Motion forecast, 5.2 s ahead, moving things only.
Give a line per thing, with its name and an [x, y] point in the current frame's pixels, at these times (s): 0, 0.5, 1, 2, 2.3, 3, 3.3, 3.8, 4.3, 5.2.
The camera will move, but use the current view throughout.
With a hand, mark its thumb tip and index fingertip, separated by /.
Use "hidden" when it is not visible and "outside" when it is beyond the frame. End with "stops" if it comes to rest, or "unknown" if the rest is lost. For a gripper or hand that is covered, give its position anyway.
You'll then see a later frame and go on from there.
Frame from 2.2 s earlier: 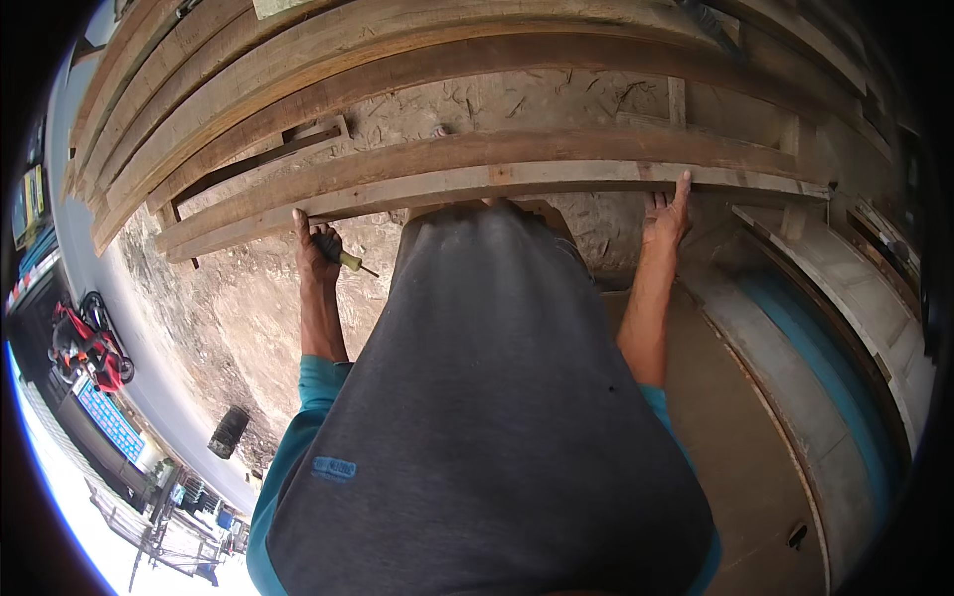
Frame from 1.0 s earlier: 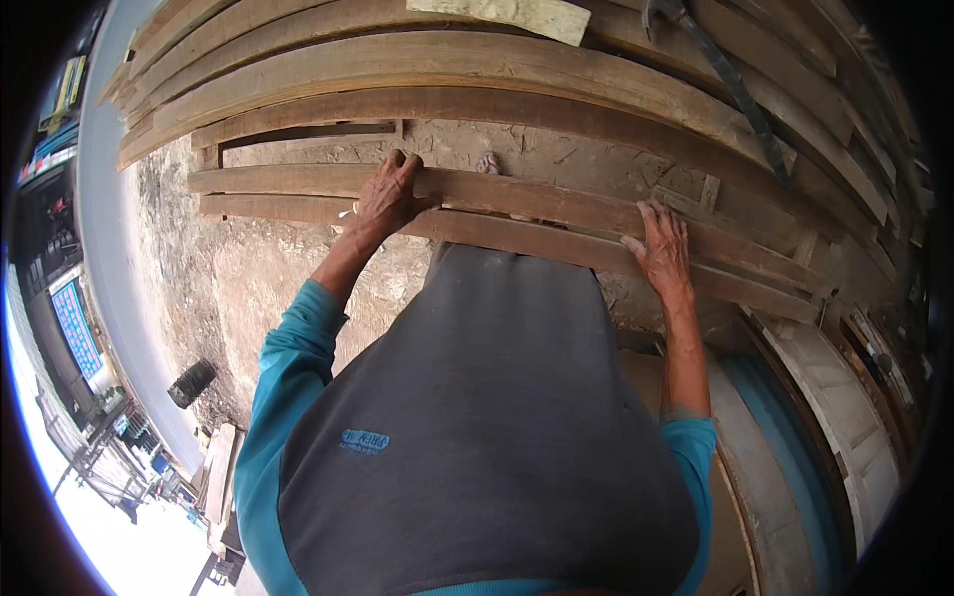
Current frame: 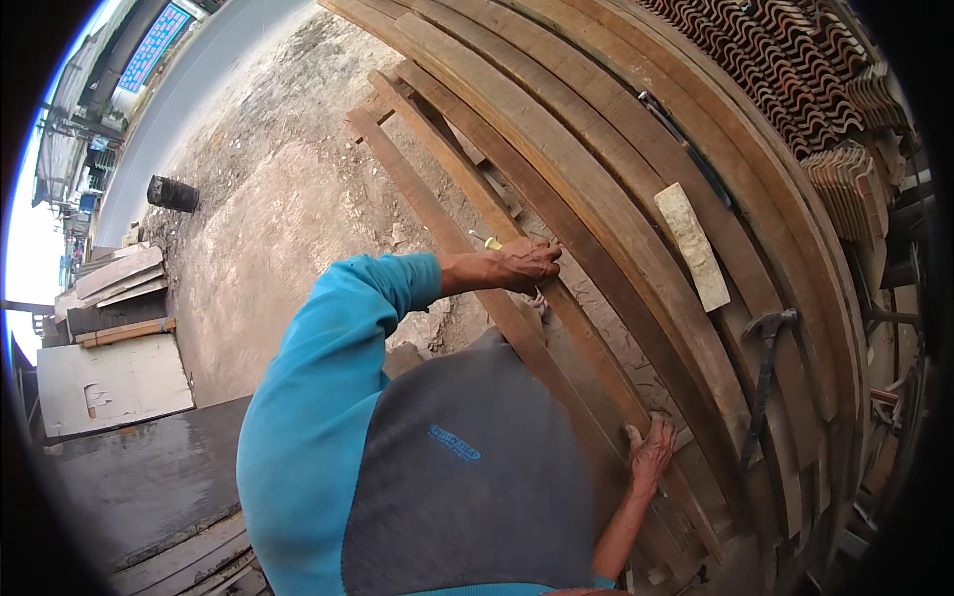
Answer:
claw hammer with dark handle: [765, 380] [765, 380] [765, 380] [765, 380] [765, 380] [751, 395] [671, 493] [612, 564] [612, 570] outside
yellow and black screwdriver: [493, 244] [488, 229] [526, 270] [626, 385] [631, 286] [595, 365] [588, 396] [603, 420] [605, 426] [606, 435]
long narrow plank with notched ends: [522, 335] [522, 335] [522, 335] [522, 335] [522, 335] [522, 335] [599, 418] [610, 454] [618, 467] [600, 437]
long brown wooden beam: [574, 320] [549, 349] [543, 332] [578, 279] stops
left hand: [530, 295]/[544, 273] [506, 293]/[532, 275] [503, 284]/[529, 265] [633, 414]/[645, 377] [638, 313]/[642, 275] [585, 367]/[618, 362] [589, 414]/[602, 395] [584, 461]/[625, 449] [595, 473]/[616, 451] [612, 472]/[620, 466]
right hand: [632, 431]/[658, 415] [612, 445]/[638, 422] [625, 432]/[635, 418] [595, 404]/[612, 396] [700, 414]/[721, 413] [747, 387]/[755, 393] [668, 474]/[655, 477] [622, 554]/[609, 553] [617, 562]/[610, 559] [662, 595]/[657, 590]

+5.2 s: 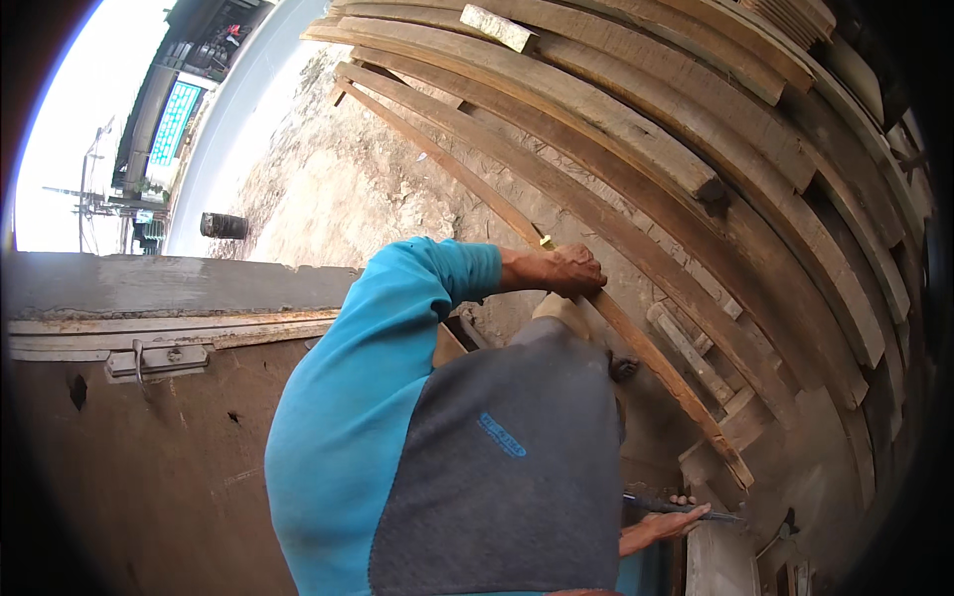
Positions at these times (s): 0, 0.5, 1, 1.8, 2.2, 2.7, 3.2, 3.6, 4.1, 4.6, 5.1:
claw hammer with dark handle: [678, 511] [688, 514] [674, 495] [706, 554] [700, 526] [733, 491] [585, 323] [501, 177] [466, 115] [437, 87] [367, 70]
yellow and black screwdriver: [547, 243] [531, 241] hidden hidden hidden hidden [466, 276] [435, 253] [403, 188] [380, 146] [379, 137]
long narrow plank with notched ends: [514, 221] [519, 222] [518, 219] [543, 240] [529, 238] [531, 227] [456, 172] stops
left hand: [577, 295]/[584, 286] [567, 278]/[569, 276] [563, 270]/[566, 269] [569, 274]/[576, 264] [562, 275]/[570, 266] [575, 278]/[578, 270] [477, 268]/[479, 270] [425, 214]/[441, 221] [392, 146]/[403, 159] [373, 105]/[381, 127] [380, 103]/[388, 121]
right hand: [711, 503]/[706, 498] [674, 504]/[672, 503] [669, 490]/[655, 495] [719, 550]/[708, 543] [712, 516]/[698, 514] [733, 478]/[737, 472] [571, 333]/[587, 319] [491, 189]/[510, 175] [461, 127]/[478, 113] [433, 98]/[449, 80] [359, 76]/[369, 76]

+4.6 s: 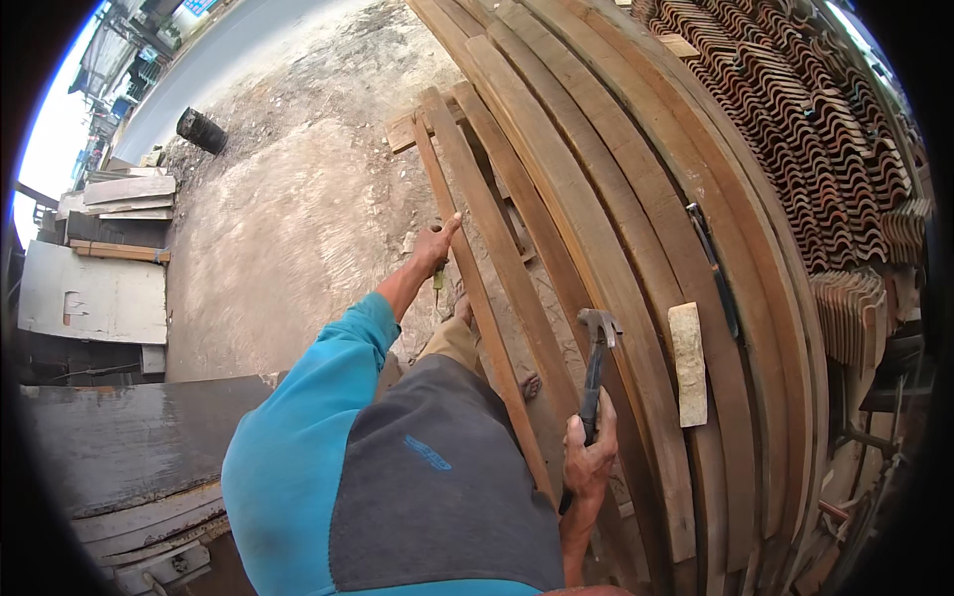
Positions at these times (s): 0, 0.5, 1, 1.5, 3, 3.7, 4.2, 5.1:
claw hammer with dark handle: [590, 402] [502, 226] [441, 134] [395, 76] [408, 80] [387, 79] [374, 87] [404, 95]
long narrow plank with notched ends: [496, 358] [511, 360] [517, 333] [517, 313] [522, 304] [525, 303] [525, 303] [512, 302]
left hand: [458, 215]/[449, 243] [468, 218]/[457, 224] [467, 220]/[466, 229] [460, 195]/[450, 208] [462, 200]/[458, 210] [464, 200]/[459, 207] [465, 201]/[461, 206] [461, 196]/[460, 199]
right hand: [578, 420]/[603, 387] [491, 247]/[499, 238] [417, 145]/[445, 139] [378, 54]/[392, 56] [376, 65]/[388, 65] [368, 56]/[381, 59] [348, 81]/[361, 81] [401, 81]/[414, 83]

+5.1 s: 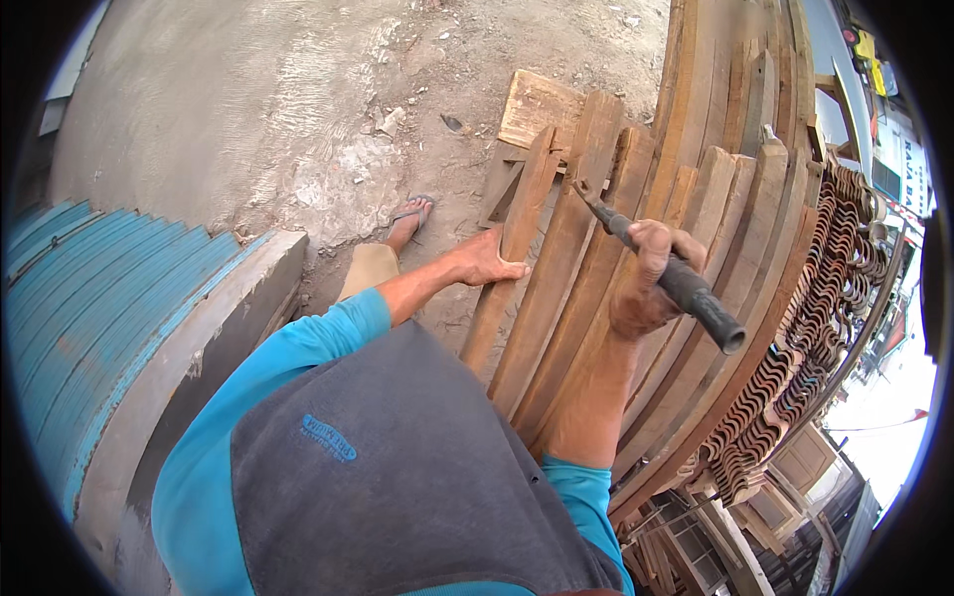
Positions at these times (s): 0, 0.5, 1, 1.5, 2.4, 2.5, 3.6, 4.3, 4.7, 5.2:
claw hammer with dark handle: [638, 243] [556, 306] [597, 280] [607, 257] [555, 302] [552, 313] [420, 493] [382, 487] [375, 484] [368, 472]
yellow and black screwdriver: hidden hidden hidden hidden [445, 268] [440, 268] [479, 338] hidden hidden hidden
long narrow plank with notched ends: [479, 343] [479, 343] [479, 344] [477, 348] [476, 351] [473, 350] [434, 403] [422, 415] [429, 425] [433, 445]
left hand: [528, 275]/[515, 236] [521, 269]/[513, 231] [524, 271]/[517, 227] [526, 273]/[514, 227] [522, 262]/[509, 239] [523, 254]/[505, 234] [441, 369]/[458, 365] [439, 373]/[448, 366] [431, 378]/[457, 384] [438, 384]/[454, 376]
right hand: [664, 239]/[664, 240] [540, 327]/[565, 290] [566, 305]/[594, 286] [574, 281]/[555, 284] [538, 325]/[518, 330] [535, 339]/[516, 340] [424, 488]/[406, 483] [391, 480]/[378, 473] [384, 481]/[371, 473] [379, 472]/[366, 463]

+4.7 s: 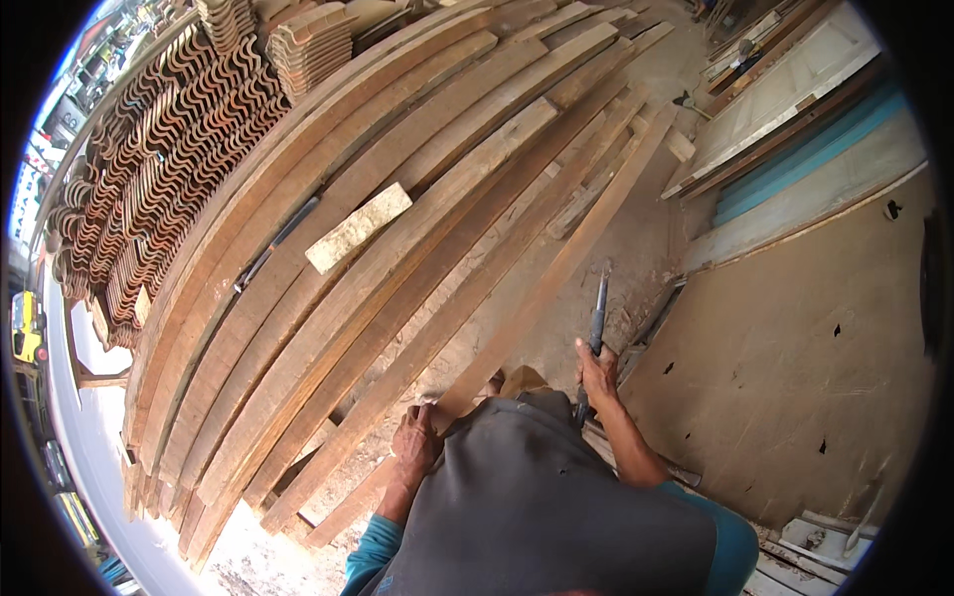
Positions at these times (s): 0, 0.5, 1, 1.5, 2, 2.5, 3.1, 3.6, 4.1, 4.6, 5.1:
claw hammer with dark handle: [595, 340] [596, 342] [577, 359] [582, 274] [588, 261] [676, 238] [698, 98] [705, 86] [700, 79] [692, 70] [684, 77]
long narrow plank with notched ends: [492, 358] [503, 315] [496, 321] [490, 307] [496, 308] [505, 329] [514, 287] [497, 321] [489, 320] [505, 318] [515, 314]
left hand: [445, 428]/[429, 406] [443, 421]/[429, 412] [436, 409]/[427, 396] [414, 407]/[397, 400] [483, 379]/[455, 352] [511, 353]/[488, 326] [547, 287]/[531, 274] [541, 280]/[530, 273] [538, 280]/[530, 280] [539, 276]/[535, 282] [545, 273]/[540, 277]
right hand: [580, 341]/[586, 355] [584, 339]/[588, 353] [567, 359]/[570, 373] [579, 241]/[567, 261] [579, 229]/[571, 245] [669, 209]/[660, 218] [698, 97]/[700, 97] [717, 62]/[715, 72] [713, 55]/[711, 66] [700, 43]/[701, 57] [694, 49]/[696, 64]

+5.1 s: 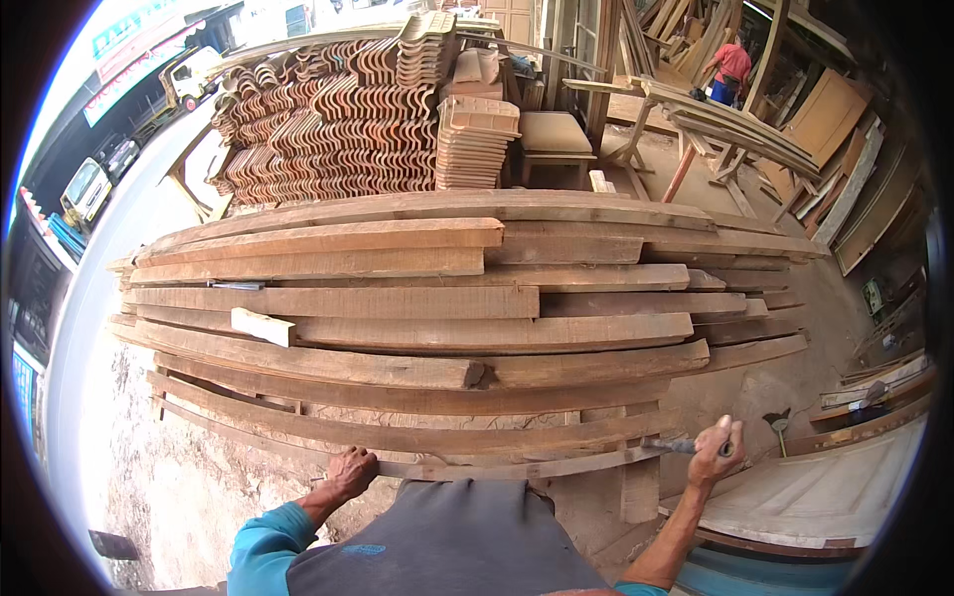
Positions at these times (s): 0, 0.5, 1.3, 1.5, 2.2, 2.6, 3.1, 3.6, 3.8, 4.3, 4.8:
claw hammer with dark handle: [683, 446] [683, 447] [668, 457] [594, 474] [324, 524] [267, 506] [274, 467] [177, 409] [127, 391] [112, 384] [107, 391]
yellow and black screwdriver: hidden hidden [337, 470] [342, 466] [326, 469] [314, 471] [343, 494] [255, 466] [251, 464] [244, 459] [236, 454]
long narrow plank with notched ends: [380, 468] [386, 465] [399, 459] [408, 458] [300, 430] [300, 430] [300, 430] [300, 430] [303, 428] [293, 419] [301, 418]
left hand: [372, 469]/[370, 466] [372, 465]/[368, 462] [379, 464]/[376, 460] [383, 464]/[379, 457] [383, 496]/[379, 467] [318, 465]/[314, 458] [311, 465]/[325, 469] [223, 430]/[244, 437] [212, 409]/[233, 423] [215, 407]/[229, 415] [223, 410]/[239, 421]
right hand: [735, 418]/[719, 438] [732, 421]/[717, 442] [705, 420]/[693, 444] [590, 437]/[604, 457] [343, 563]/[382, 556] [263, 502]/[299, 492] [269, 449]/[295, 437] [156, 359]/[175, 375] [108, 361]/[124, 368] [92, 360]/[100, 365] [95, 370]/[103, 374]

